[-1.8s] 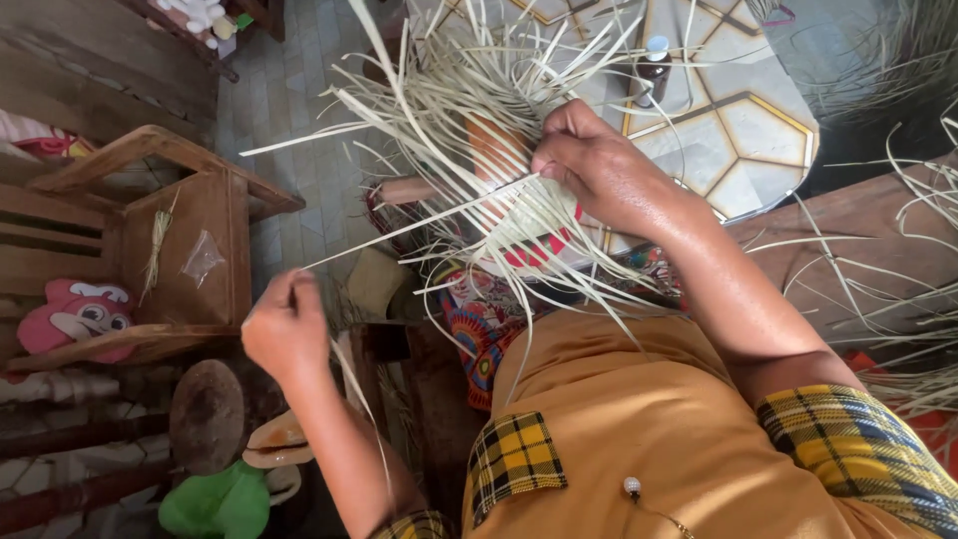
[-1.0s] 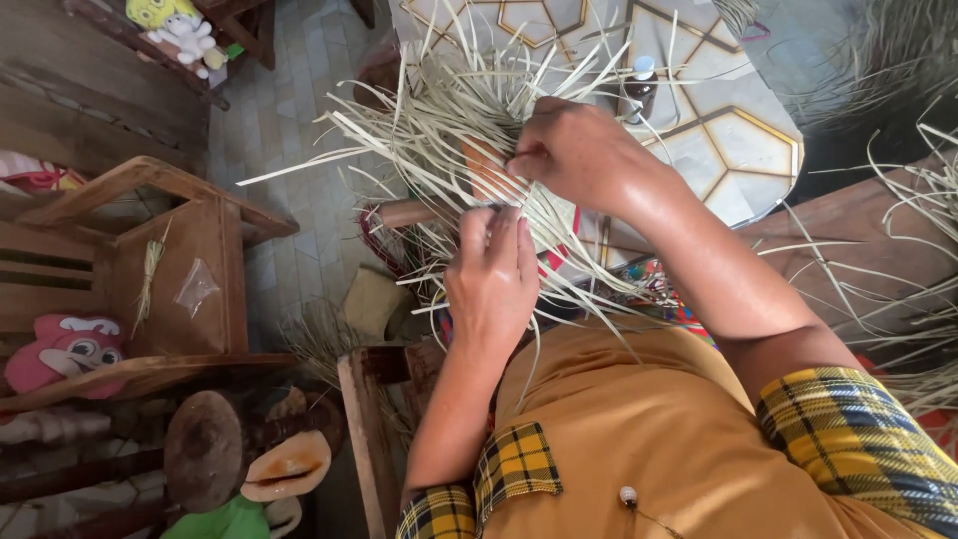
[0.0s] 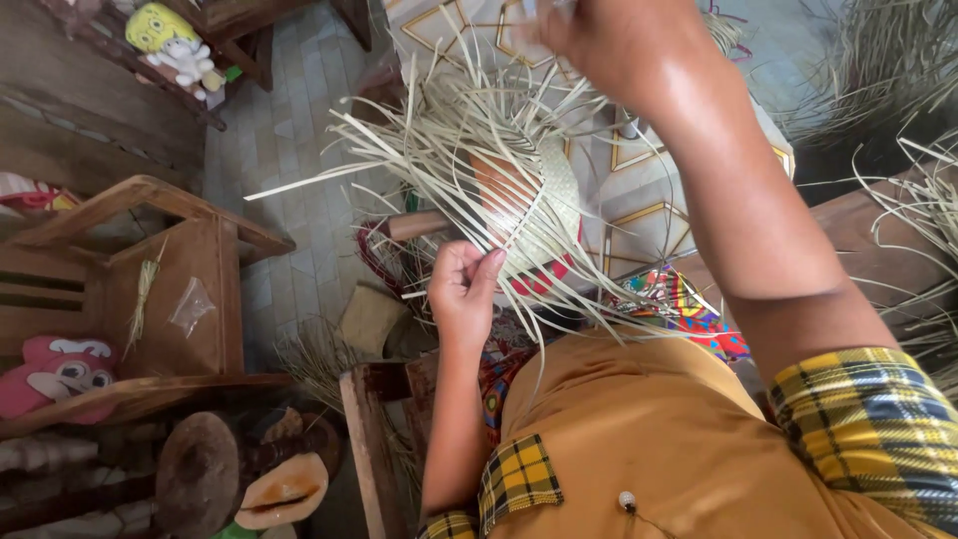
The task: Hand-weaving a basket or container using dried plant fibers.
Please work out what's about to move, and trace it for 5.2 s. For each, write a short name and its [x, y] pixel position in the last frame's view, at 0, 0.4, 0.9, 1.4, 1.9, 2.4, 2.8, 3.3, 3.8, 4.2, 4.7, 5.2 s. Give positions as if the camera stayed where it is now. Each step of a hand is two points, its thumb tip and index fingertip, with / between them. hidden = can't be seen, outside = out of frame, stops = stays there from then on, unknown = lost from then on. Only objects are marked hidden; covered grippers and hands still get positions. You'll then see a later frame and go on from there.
partly woven straw basket: [516, 187] [514, 206] [522, 198] [526, 191] [521, 184] [516, 189] [512, 189] [498, 180] [503, 168] [521, 195] stops

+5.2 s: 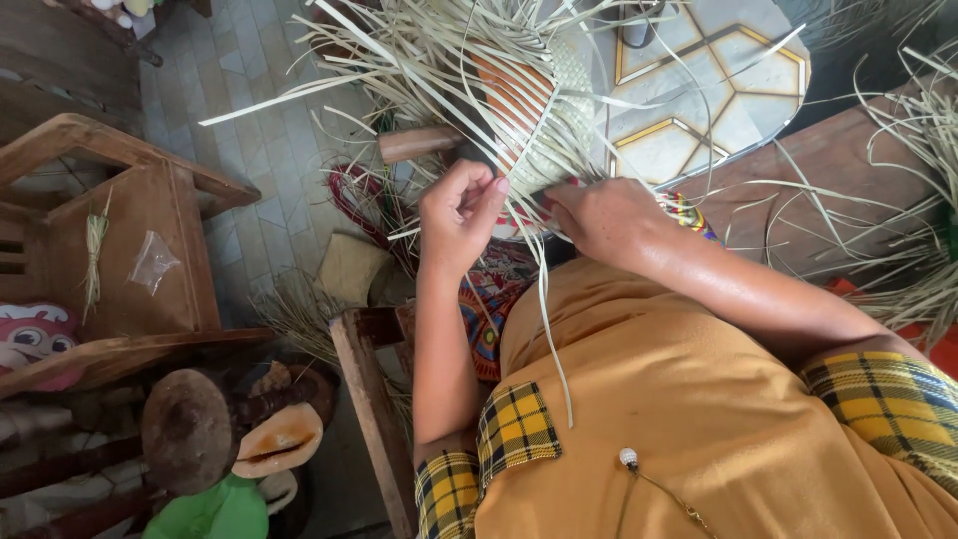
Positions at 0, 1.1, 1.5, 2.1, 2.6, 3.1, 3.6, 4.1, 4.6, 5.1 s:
partly woven straw basket: [530, 108] [525, 91] [530, 83] [538, 98] [533, 105] [518, 92] [526, 81] [533, 98] [534, 103] [537, 105]
left hand: [504, 180]/[494, 192] [503, 182]/[490, 133] [504, 183]/[482, 128] [501, 176]/[445, 122] [494, 182]/[467, 131] [514, 174]/[485, 121] [508, 175]/[492, 122] [515, 176]/[496, 113] [513, 170]/[496, 106] [510, 175]/[497, 105]
right hand: [554, 209]/[547, 204] [517, 163]/[504, 152] [494, 152]/[492, 150] [587, 213]/[581, 183] [531, 197]/[532, 193] [520, 169]/[524, 146] [496, 147]/[499, 137] [549, 202]/[566, 193] [562, 197]/[573, 233] [571, 209]/[564, 220]

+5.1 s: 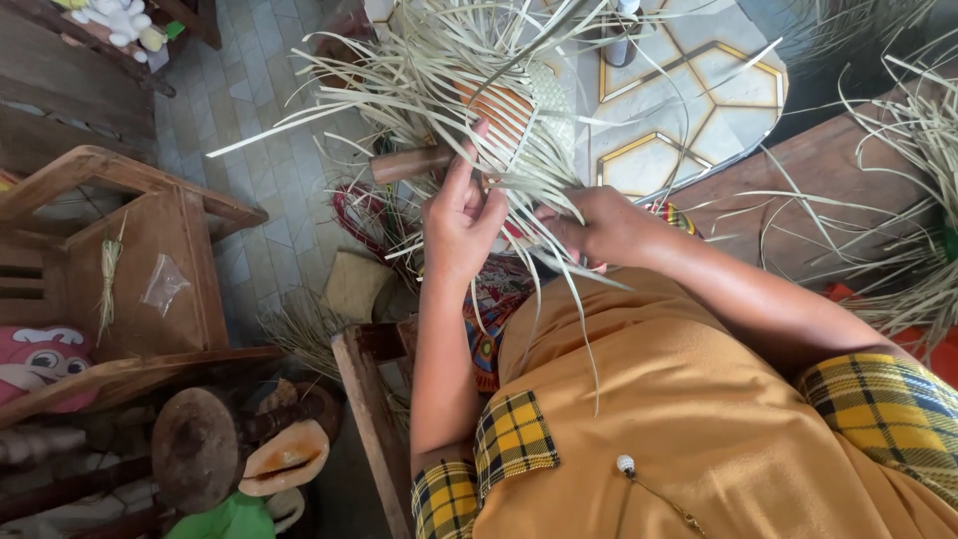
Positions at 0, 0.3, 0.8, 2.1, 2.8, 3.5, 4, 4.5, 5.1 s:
left hand: [493, 191]/[476, 127] [497, 188]/[477, 132] [496, 181]/[469, 136] [497, 183]/[419, 118] [504, 168]/[488, 112] [513, 166]/[480, 104] [512, 174]/[478, 110] [504, 168]/[475, 97] [517, 158]/[488, 103]
right hand: [553, 222]/[547, 232] [532, 207]/[518, 202] [517, 190]/[516, 173] [550, 212]/[558, 224] [489, 151]/[475, 138] [510, 158]/[504, 130] [492, 146]/[492, 113] [549, 176]/[546, 143] [504, 141]/[495, 137]

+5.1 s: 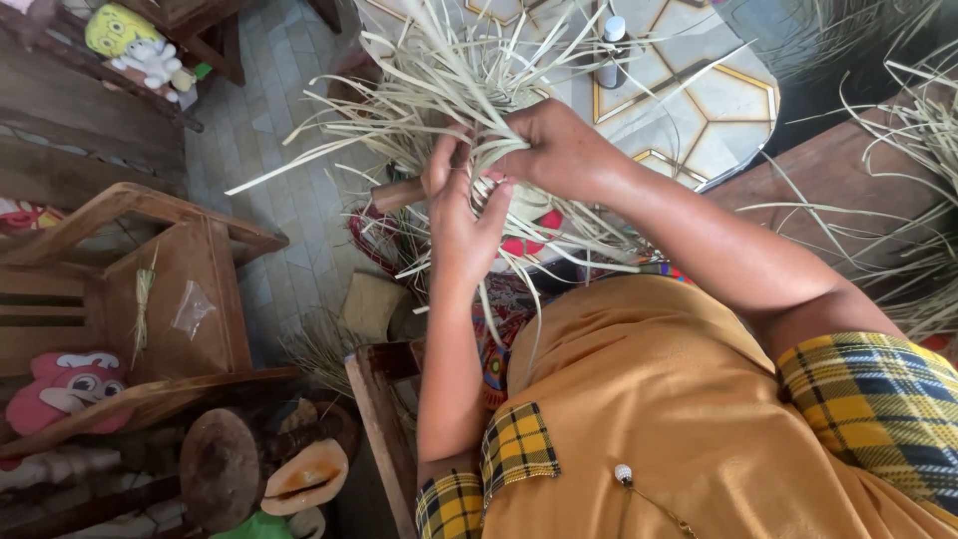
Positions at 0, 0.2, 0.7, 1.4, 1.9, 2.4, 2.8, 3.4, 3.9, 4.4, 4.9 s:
left hand: [506, 184]/[476, 135] [499, 183]/[476, 132] [499, 181]/[447, 118] [496, 183]/[449, 113] [503, 172]/[445, 112] [500, 173]/[473, 123] [504, 176]/[453, 126] [503, 186]/[449, 115] [515, 163]/[459, 91] [508, 165]/[483, 108] [510, 166]/[466, 99]
right hand: [489, 171]/[481, 167] [503, 163]/[488, 140] [493, 174]/[507, 167] [529, 187]/[538, 174] [486, 156]/[479, 159] [514, 162]/[497, 151] [490, 146]/[482, 133] [532, 183]/[543, 161] [513, 161]/[522, 175] [509, 155]/[502, 142] [505, 159]/[516, 136]

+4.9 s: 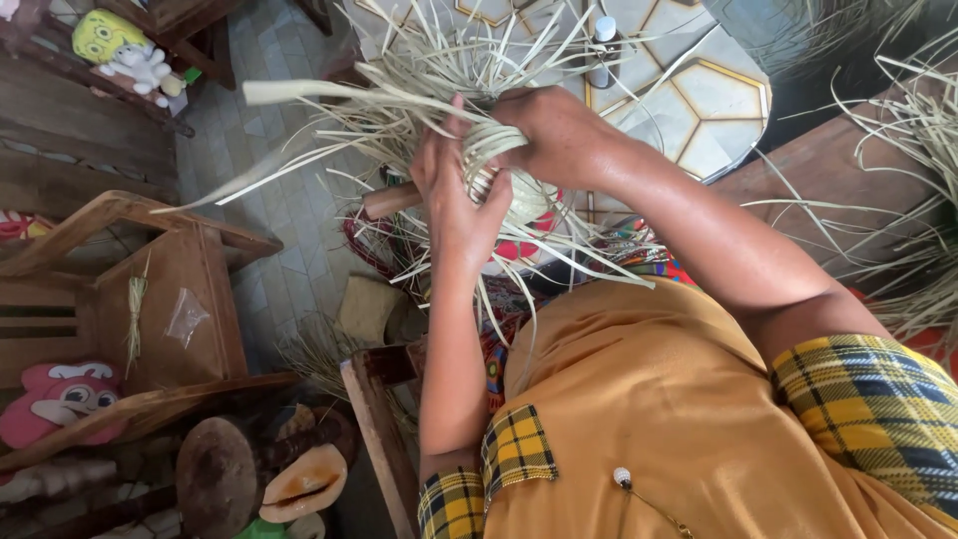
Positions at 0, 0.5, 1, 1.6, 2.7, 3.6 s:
left hand: [501, 171]/[454, 105] [501, 168]/[447, 105] [495, 179]/[460, 115] [503, 165]/[478, 102] [504, 154]/[416, 79] [502, 158]/[453, 70]
right hand: [496, 164]/[506, 141] [509, 185]/[508, 172] [520, 185]/[549, 182] [517, 152]/[510, 138] [532, 152]/[554, 136] [526, 161]/[552, 172]

